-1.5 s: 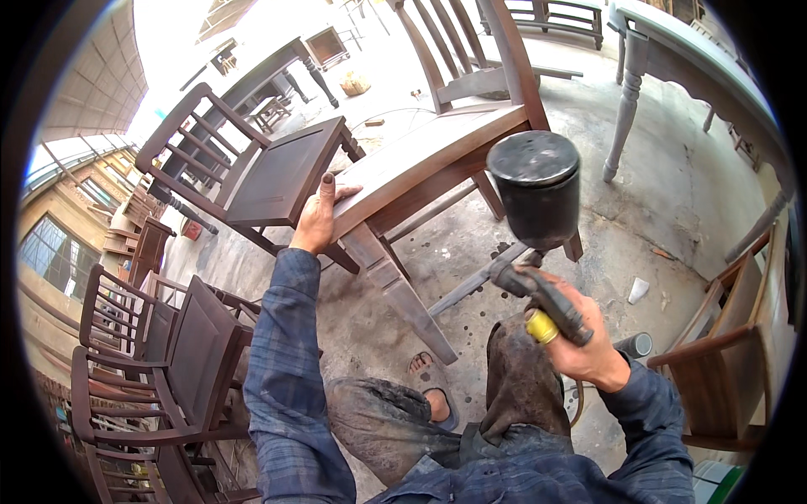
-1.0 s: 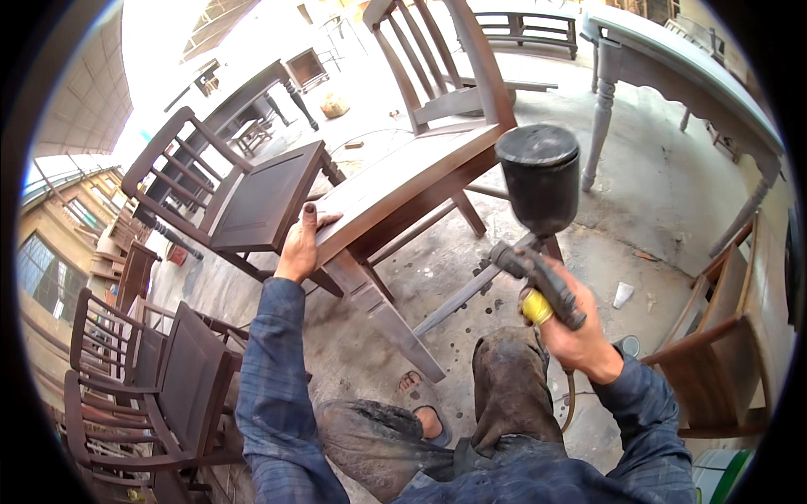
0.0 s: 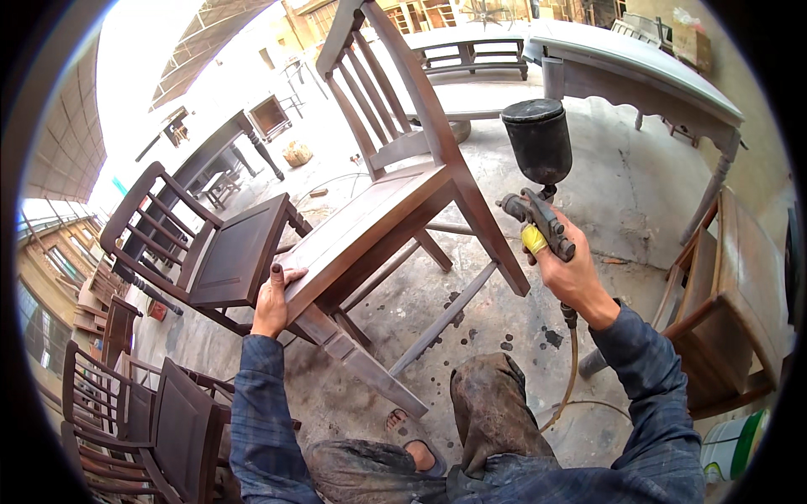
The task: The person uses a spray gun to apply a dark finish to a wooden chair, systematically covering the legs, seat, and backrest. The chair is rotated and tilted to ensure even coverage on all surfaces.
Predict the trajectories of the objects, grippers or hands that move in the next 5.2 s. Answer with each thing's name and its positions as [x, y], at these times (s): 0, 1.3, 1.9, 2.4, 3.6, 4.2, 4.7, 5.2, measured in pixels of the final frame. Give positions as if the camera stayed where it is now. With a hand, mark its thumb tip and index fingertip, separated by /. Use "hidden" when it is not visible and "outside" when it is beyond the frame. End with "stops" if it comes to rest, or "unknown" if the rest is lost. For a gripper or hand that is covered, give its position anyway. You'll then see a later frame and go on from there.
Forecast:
slat-back wooden chair with pale seat: [378, 220] [344, 243] [358, 239] [358, 239] [379, 229] [378, 231] [371, 231] [351, 244]
spray gun with black cup: [542, 195] [404, 312] [436, 318] [425, 339] [543, 241] [511, 261] [550, 208] [437, 322]
left hand: [273, 265]/[303, 274] [298, 298]/[292, 276] [301, 304]/[293, 283] [301, 307]/[293, 287] [300, 311]/[289, 292] [297, 311]/[287, 292] [301, 312]/[289, 292] [298, 305]/[292, 285]
right hand: [530, 237]/[524, 206] [423, 373]/[396, 327] [437, 385]/[423, 341] [430, 409]/[417, 377] [531, 288]/[527, 251] [506, 314]/[498, 275] [534, 250]/[532, 220] [451, 390]/[437, 360]

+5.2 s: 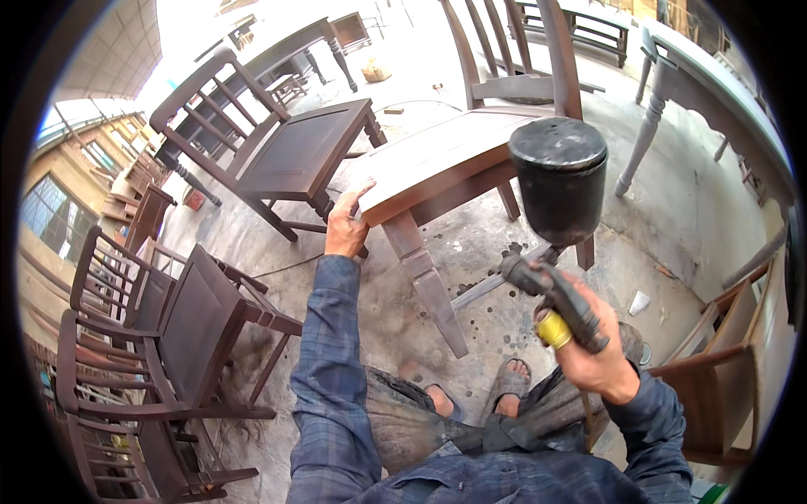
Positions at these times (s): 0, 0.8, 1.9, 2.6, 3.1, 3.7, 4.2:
slat-back wooden chair with pale seat: [448, 157] [454, 153] [460, 151] [448, 155] [437, 163] [418, 173] [451, 157]
spray gun with black cup: [552, 255] [532, 303] [537, 375] [542, 259] [501, 272] [465, 280] [478, 360]
left hand: [372, 206]/[372, 183] [372, 199]/[371, 175] [359, 182]/[363, 159] [370, 190]/[369, 165] [374, 187]/[372, 162] [370, 189]/[373, 161] [369, 177]/[369, 151]
right hand: [545, 329]/[539, 294] [532, 371]/[522, 343] [536, 417]/[530, 394] [525, 330]/[526, 294] [484, 348]/[484, 302] [460, 350]/[445, 310] [485, 415]/[475, 379]

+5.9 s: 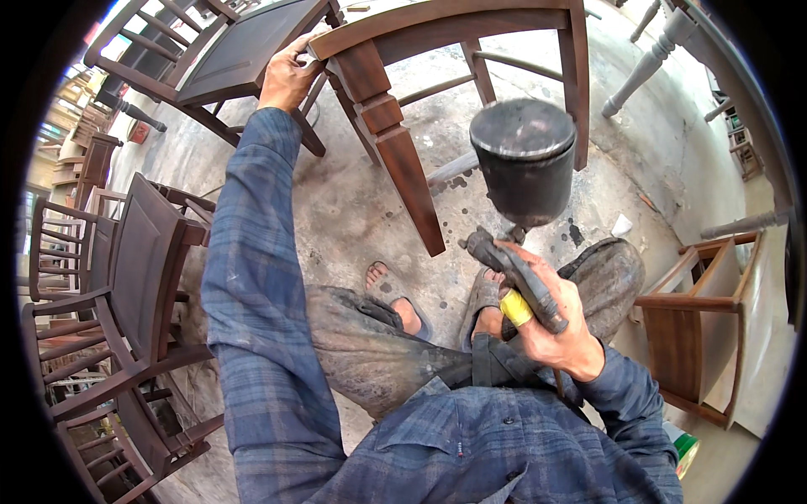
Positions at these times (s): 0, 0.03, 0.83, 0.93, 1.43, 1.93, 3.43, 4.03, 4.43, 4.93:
slat-back wooden chair with pale seat: [435, 25] [434, 25] [418, 30] [421, 28] [430, 27] [433, 25] [407, 34] [387, 43] [387, 47] [380, 47]
spray gun with black cup: [517, 233] [516, 229] [509, 259] [510, 247] [535, 195] [529, 219] [541, 115] [504, 114] [496, 120] [489, 126]
left hand: [325, 57]/[321, 30] [325, 57]/[323, 30] [322, 54]/[319, 28] [325, 54]/[322, 29] [315, 60]/[322, 32] [323, 59]/[322, 33] [328, 77]/[328, 47] [327, 80]/[326, 54] stops
right hand: [510, 301]/[503, 264] [511, 296]/[503, 259] [507, 318]/[503, 287] [505, 312]/[500, 279] [512, 276]/[521, 222] [520, 286]/[517, 254] [518, 225]/[520, 166] [499, 220]/[486, 157] [491, 236]/[482, 166] [483, 230]/[472, 163]

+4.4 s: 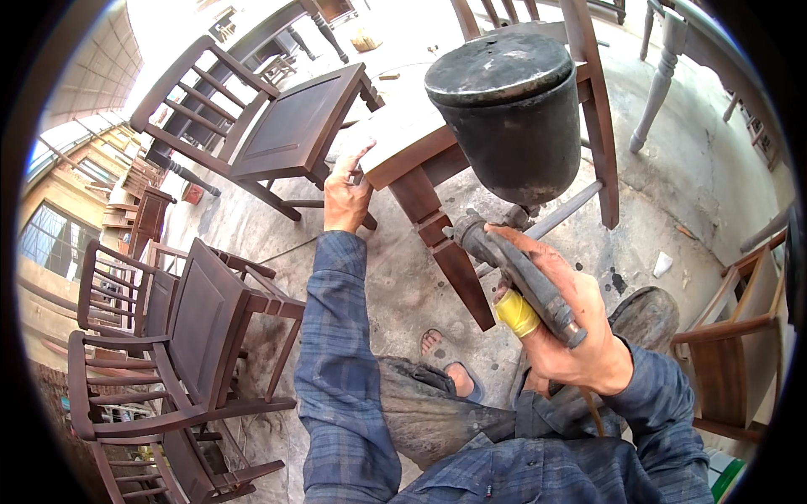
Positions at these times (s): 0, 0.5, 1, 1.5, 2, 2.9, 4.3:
slat-back wooden chair with pale seat: [422, 132] [416, 133] [453, 108] [484, 110] [471, 110] [477, 107] [488, 117]
spray gun with black cup: [514, 220] [509, 226] [591, 198] [666, 176] [644, 269] [642, 251] [661, 238]
left hand: [372, 168]/[369, 143] [376, 170]/[370, 145] [376, 173]/[368, 146] [374, 173]/[363, 150] [363, 154]/[359, 134] [365, 161]/[360, 140] [381, 171]/[368, 148]
right hand: [516, 318]/[504, 265] [509, 314]/[496, 262] [577, 268]/[578, 216] [643, 226]/[648, 179] [630, 310]/[631, 281] [630, 290]/[629, 263] [646, 270]/[647, 242]

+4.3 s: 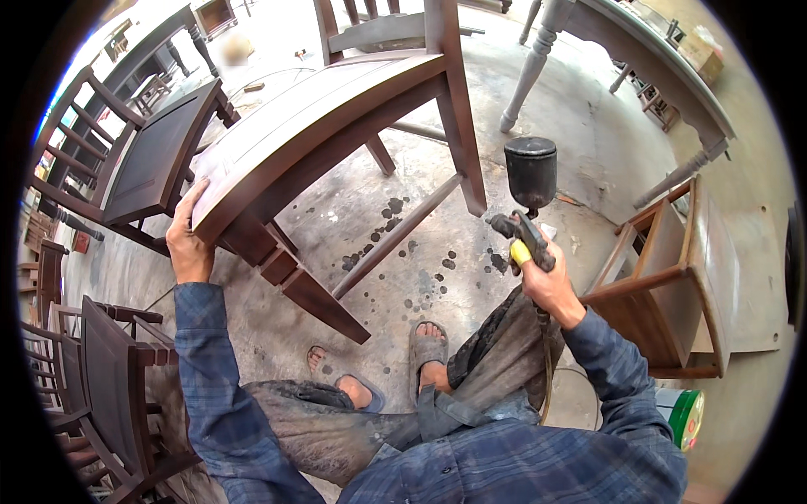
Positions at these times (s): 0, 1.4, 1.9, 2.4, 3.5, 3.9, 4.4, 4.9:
slat-back wooden chair with pale seat: [322, 123] [405, 143] [407, 136] [412, 132] [396, 143] [395, 148] [418, 150] [410, 142]
spray gun with black cup: [530, 217] [586, 233] [531, 240] [511, 240] [461, 268] [443, 277] [436, 277] [483, 250]
left hand: [217, 203]/[203, 180] [284, 231]/[282, 202] [303, 177]/[284, 159] [307, 181]/[286, 163] [318, 177]/[292, 157] [317, 174]/[290, 155] [312, 177]/[286, 154] [311, 179]/[287, 157]
right hand: [516, 252]/[513, 223] [566, 259]/[570, 236] [513, 267]/[516, 243] [498, 268]/[497, 246] [456, 302]/[450, 278] [437, 310]/[432, 290] [434, 310]/[427, 294] [472, 280]/[468, 257]

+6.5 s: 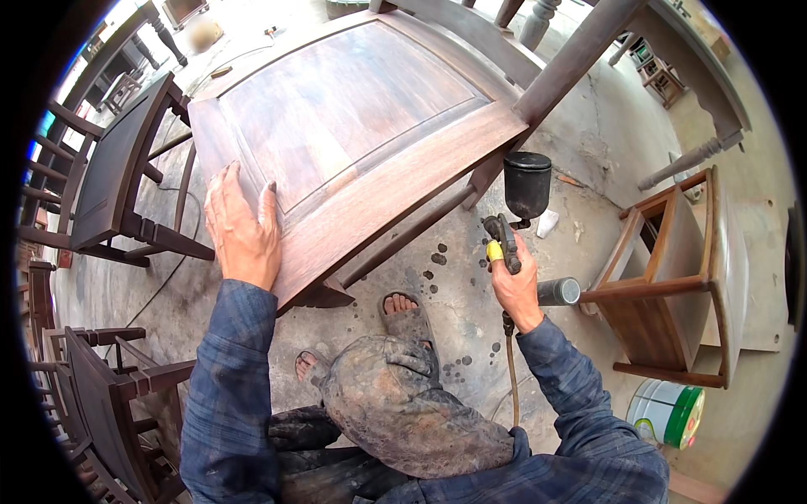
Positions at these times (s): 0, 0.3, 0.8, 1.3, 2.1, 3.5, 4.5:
spray gun with black cup: [517, 224] [508, 228] [453, 268] [501, 266] [629, 190] [561, 265] [466, 331]
right hand: [496, 256]/[498, 227] [488, 259]/[490, 232] [449, 306]/[440, 282] [486, 299]/[483, 269] [604, 224]/[603, 187] [537, 335]/[535, 288] [450, 411]/[436, 364]

